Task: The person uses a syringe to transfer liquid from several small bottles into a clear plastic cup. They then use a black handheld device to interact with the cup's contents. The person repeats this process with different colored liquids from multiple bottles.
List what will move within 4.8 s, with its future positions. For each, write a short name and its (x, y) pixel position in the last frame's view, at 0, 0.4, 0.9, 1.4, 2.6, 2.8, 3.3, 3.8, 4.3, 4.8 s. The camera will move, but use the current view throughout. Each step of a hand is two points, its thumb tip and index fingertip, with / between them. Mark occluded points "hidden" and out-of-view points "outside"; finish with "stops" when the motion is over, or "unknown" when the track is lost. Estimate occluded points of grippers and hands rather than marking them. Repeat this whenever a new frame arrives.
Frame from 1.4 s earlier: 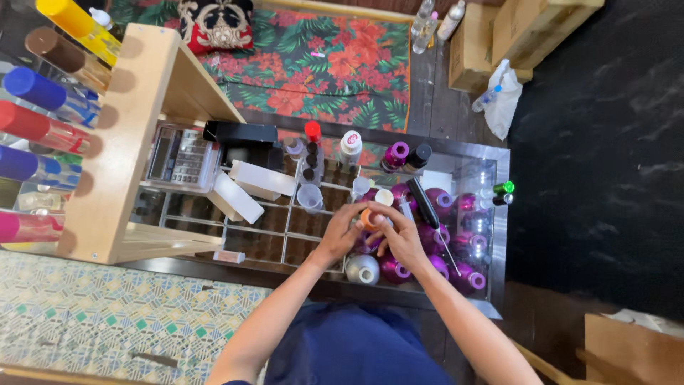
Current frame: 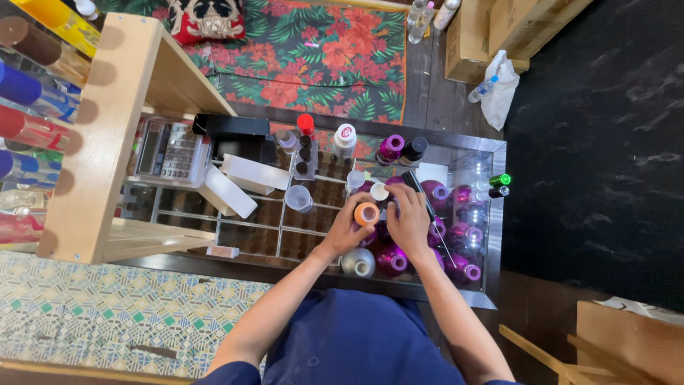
orange bottle: (366, 215) (365, 216) (367, 207) (369, 208) (370, 207) (379, 201) (363, 152) (366, 146) stops
white bottle cap: (379, 191) (382, 188) (376, 204) (375, 206) (376, 204) (386, 198) (366, 148) (369, 140) stops
small clear measuring cup: (354, 182) (354, 182) (354, 182) (354, 182) (354, 182) (354, 182) (354, 182) (354, 182) (340, 189) (316, 194)
left hand: (377, 230)/(373, 196) (372, 227)/(364, 200) (376, 220)/(368, 193) (376, 221)/(369, 193) (377, 218)/(370, 192) (368, 217)/(355, 197) (361, 206)/(355, 195) (357, 207)/(354, 194) (333, 220)/(327, 219) (303, 209)/(278, 200)
right hand: (391, 201)/(385, 186) (376, 197)/(386, 180) (370, 218)/(373, 198) (374, 217)/(376, 202) (367, 219)/(377, 194) (380, 210)/(384, 185) (367, 160)/(367, 134) (350, 193)/(356, 161) (334, 196)/(337, 173) (311, 203)/(310, 179)

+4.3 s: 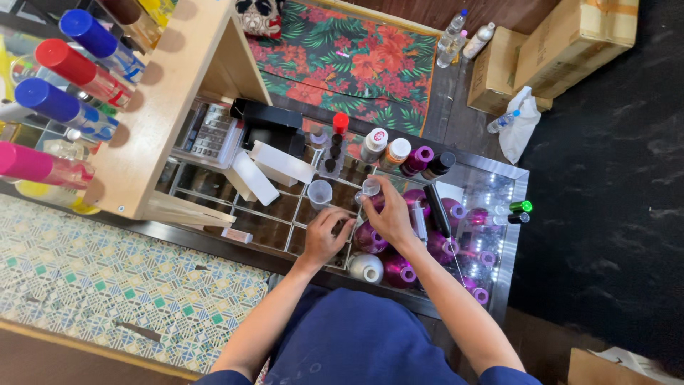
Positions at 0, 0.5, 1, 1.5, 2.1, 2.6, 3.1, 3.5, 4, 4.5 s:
large clear measuring cup: (320, 195) (318, 197) (381, 199) (388, 196) (395, 192) stops
small clear measuring cup: (369, 190) (345, 192) (422, 188) (427, 186) (425, 185) stops
left hand: (356, 220)/(351, 218) (330, 205)/(307, 192) (383, 207)/(379, 188) (389, 207)/(384, 186) (386, 200)/(392, 182) stops
right hand: (362, 197)/(368, 175) (338, 200)/(342, 176) (416, 195)/(426, 175) (427, 193)/(438, 177) (427, 191)/(431, 177) (429, 190)/(429, 175) stops

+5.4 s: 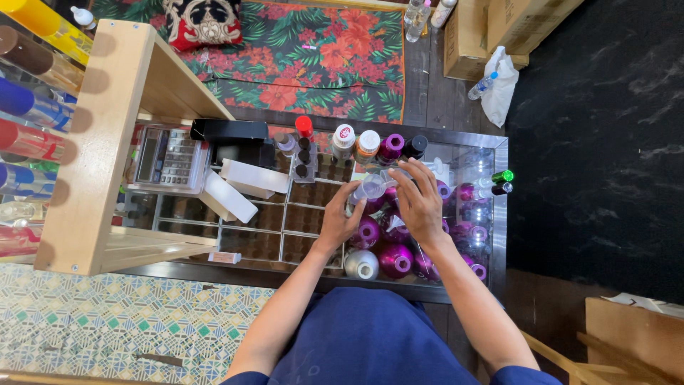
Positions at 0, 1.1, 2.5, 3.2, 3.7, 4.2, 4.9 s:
large clear measuring cup: (368, 189) (366, 189) (368, 193) (365, 188) (358, 183) (365, 191) (361, 211)
left hand: (364, 199)/(361, 180) (365, 199)/(360, 181) (372, 203)/(364, 185) (367, 196)/(360, 178) (363, 193)/(357, 174) (370, 199)/(363, 179) (364, 221)/(360, 200)
right hand: (399, 181)/(389, 170) (398, 181)/(384, 171) (404, 215)/(407, 205) (388, 210)/(394, 201) (398, 201)/(401, 191) (425, 192)/(429, 177) (457, 175)/(440, 171)

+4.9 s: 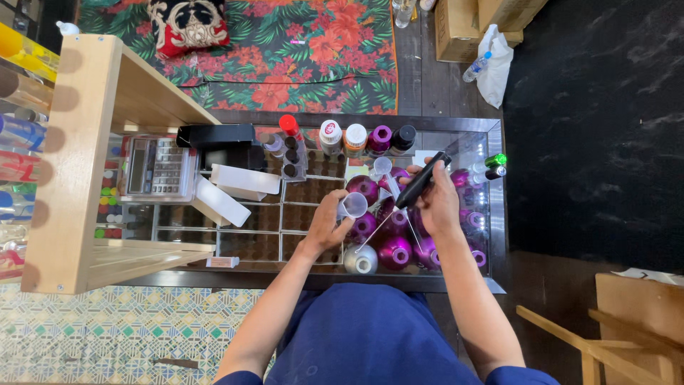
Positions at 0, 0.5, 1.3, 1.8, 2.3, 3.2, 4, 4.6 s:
black handheld mixer: (420, 181) (438, 177) (418, 189) (416, 188) (419, 186) stops
right hand: (445, 163)/(428, 161) (465, 174)/(453, 159) (436, 184)/(439, 167) (426, 181)/(439, 166) (426, 180)/(443, 164) (427, 185)/(441, 161) (441, 181)/(440, 160) (440, 178)/(436, 165)

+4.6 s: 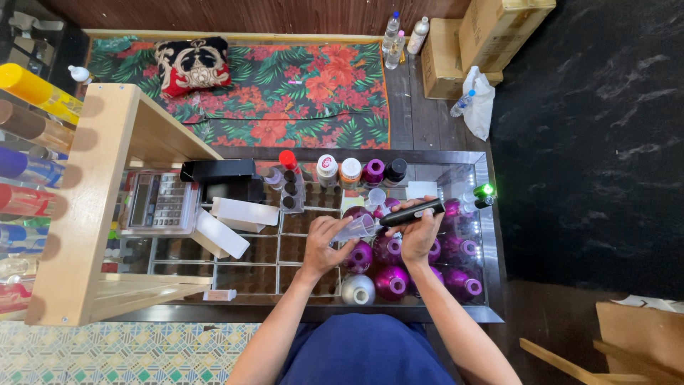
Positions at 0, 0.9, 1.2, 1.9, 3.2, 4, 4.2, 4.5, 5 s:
large clear measuring cup: (356, 228) (327, 220) (325, 217) (325, 214) (325, 211) (328, 203) (331, 201) (334, 199) (328, 203)
small clear measuring cup: (375, 200) (375, 200) (375, 200) (375, 200) (375, 200) (370, 205) (371, 204) (368, 203) (358, 211)
black handheld mixer: (413, 213) (419, 216) (414, 209) (407, 202) (396, 252) stops
left hand: (357, 237)/(352, 218) (341, 224)/(322, 207) (338, 223)/(324, 206) (336, 218)/(327, 207) (333, 224)/(321, 218) (334, 221)/(322, 217) (332, 219)/(325, 216) (333, 218)/(328, 217) (333, 227)/(332, 221)
right hand: (430, 208)/(427, 196) (427, 197)/(432, 190) (405, 212)/(414, 191) (400, 207)/(407, 184) (385, 212)/(396, 182) (364, 212)/(367, 186) (370, 212)/(374, 186) (366, 212)/(371, 187) (385, 193)/(383, 175)

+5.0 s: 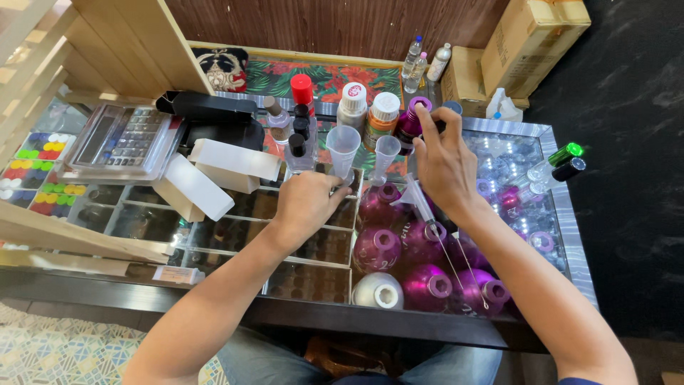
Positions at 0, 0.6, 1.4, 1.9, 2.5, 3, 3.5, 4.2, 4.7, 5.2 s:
small clear measuring cup: (385, 156) (385, 156) (375, 153) (359, 140) stops
slim purple bottle with dark label: (411, 122) (413, 143) (415, 134) (415, 134) (406, 151) (384, 183) (399, 164) (416, 115) (408, 129) (381, 181)
left hand: (344, 190)/(343, 186) (373, 211)/(372, 191) (366, 207)/(360, 194) (361, 201)/(355, 187) (370, 207)/(365, 193) (379, 208)/(370, 180) (391, 217)/(370, 186) (379, 204)/(356, 174) (379, 203)/(355, 172) (386, 207)/(372, 168)
right hand: (420, 140)/(421, 108) (409, 141)/(420, 129) (377, 164)/(376, 141) (361, 157)/(364, 120) (399, 145)/(409, 120) (382, 177)/(387, 151) (402, 152)/(409, 130) (385, 128)/(381, 107) (409, 121)/(417, 96) (384, 174)/(389, 144)

